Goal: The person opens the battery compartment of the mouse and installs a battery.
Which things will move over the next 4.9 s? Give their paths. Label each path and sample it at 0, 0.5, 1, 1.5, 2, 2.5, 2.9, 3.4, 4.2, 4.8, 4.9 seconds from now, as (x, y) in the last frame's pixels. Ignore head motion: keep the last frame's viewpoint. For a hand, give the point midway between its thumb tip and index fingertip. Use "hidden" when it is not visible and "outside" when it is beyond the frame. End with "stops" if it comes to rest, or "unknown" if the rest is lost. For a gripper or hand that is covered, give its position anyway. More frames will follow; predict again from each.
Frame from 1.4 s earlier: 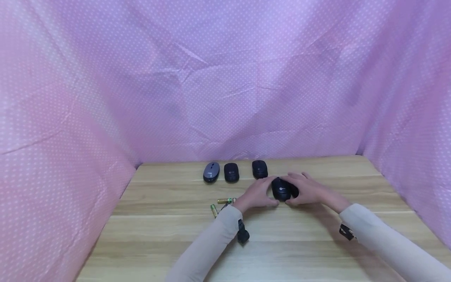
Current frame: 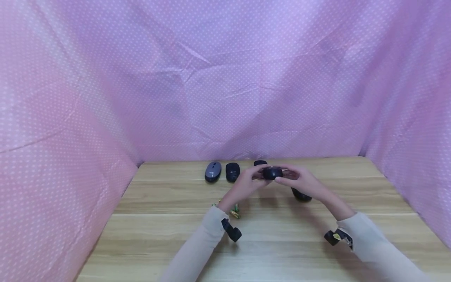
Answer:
black wireless mouse: (272, 173) (264, 170) (257, 175) (253, 175) (253, 176) (254, 176) (254, 180) (250, 179) (241, 173) stops
black curved battery cover: hidden hidden (260, 165) (255, 164) (256, 165) (257, 164) (259, 164) (266, 160) (260, 183) (255, 191) (254, 191)
left hand: (271, 175) (262, 170) (254, 169) (249, 168) (249, 169) (249, 170) (251, 173) (247, 173) (237, 166) stops
right hand: (275, 174) (268, 167) (259, 163) (255, 166) (255, 167) (257, 168) (260, 171) (266, 169) (264, 190) (259, 197) (259, 197)

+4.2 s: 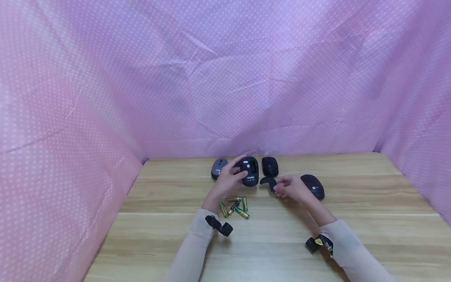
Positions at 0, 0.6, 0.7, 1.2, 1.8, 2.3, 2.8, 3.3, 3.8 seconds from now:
black wireless mouse: (249, 172) (248, 171) (248, 171) (249, 172) (245, 171) (241, 168) stops
black curved battery cover: (270, 182) (264, 190) (263, 190) stops
left hand: (245, 164) (243, 162) (243, 163) (245, 164) (240, 163) (235, 161) stops
right hand: (274, 189) (268, 197) (268, 197) (269, 197) (268, 197) (259, 198) (244, 204) (243, 209) (247, 211)

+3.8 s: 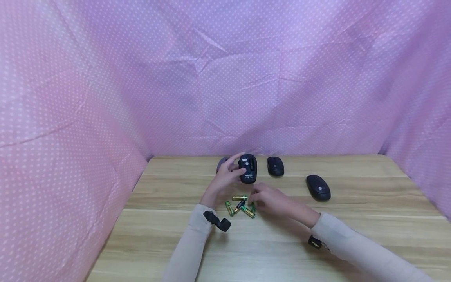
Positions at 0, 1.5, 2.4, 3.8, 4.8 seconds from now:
black wireless mouse: (247, 169) (249, 169) (252, 171) (255, 173) (256, 171)
green and gold AA battery: (253, 206) (260, 160) (264, 163) (262, 165) (261, 166)
left hand: (243, 161) (244, 162) (247, 165) (252, 166) (252, 164)
right hand: (252, 208) (258, 162) stops

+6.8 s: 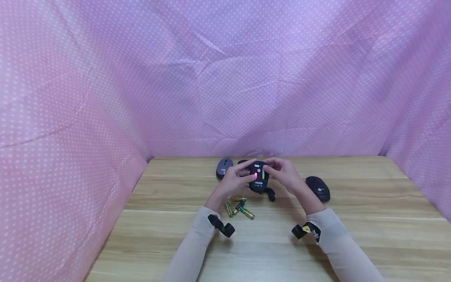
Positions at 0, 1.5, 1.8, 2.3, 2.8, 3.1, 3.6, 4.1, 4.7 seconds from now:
black wireless mouse: (259, 177) (254, 176) (254, 175) (253, 175) (252, 174) (252, 174) (251, 175) (250, 173) (254, 176)
black curved battery cover: (271, 193) (271, 193) (271, 193) (268, 192) (267, 197) (267, 197) (267, 188) (267, 167) (265, 158)
green and gold AA battery: (263, 173) (259, 172) (258, 172) (257, 171) (256, 170) (256, 170) (255, 171) (254, 169) (258, 172)
left hand: (255, 169) (250, 168) (249, 168) (248, 167) (248, 167) (247, 167) (246, 167) (245, 167) (250, 170)
right hand: (262, 166) (266, 179) (268, 186) (267, 195) (269, 198) (269, 199) (267, 190) (268, 169) (265, 160)

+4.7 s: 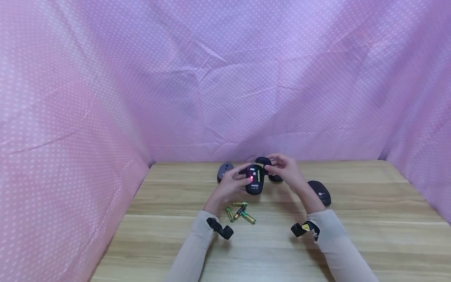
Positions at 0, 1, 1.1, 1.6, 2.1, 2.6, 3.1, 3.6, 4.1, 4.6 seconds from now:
right hand: (265, 163) (261, 163) (261, 163) (258, 165) (258, 167) (257, 168) (258, 169) (257, 171) (258, 170) (262, 173)

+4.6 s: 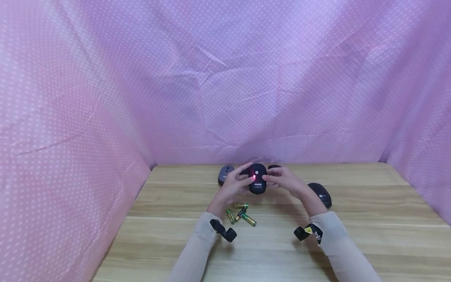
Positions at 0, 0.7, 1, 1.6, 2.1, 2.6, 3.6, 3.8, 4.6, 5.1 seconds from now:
black wireless mouse: (257, 179) (272, 181) (275, 180) (272, 179) (281, 181) (290, 190) (295, 197) (295, 197) stops
black curved battery cover: (261, 168) (277, 170) (279, 171) hidden hidden hidden hidden hidden hidden hidden
left hand: (252, 171) (268, 179) (269, 177) (271, 176) (280, 181) (290, 189) (297, 198) stops
right hand: (263, 176) (277, 182) (279, 181) (277, 181) (284, 184) (294, 194) (298, 201) stops

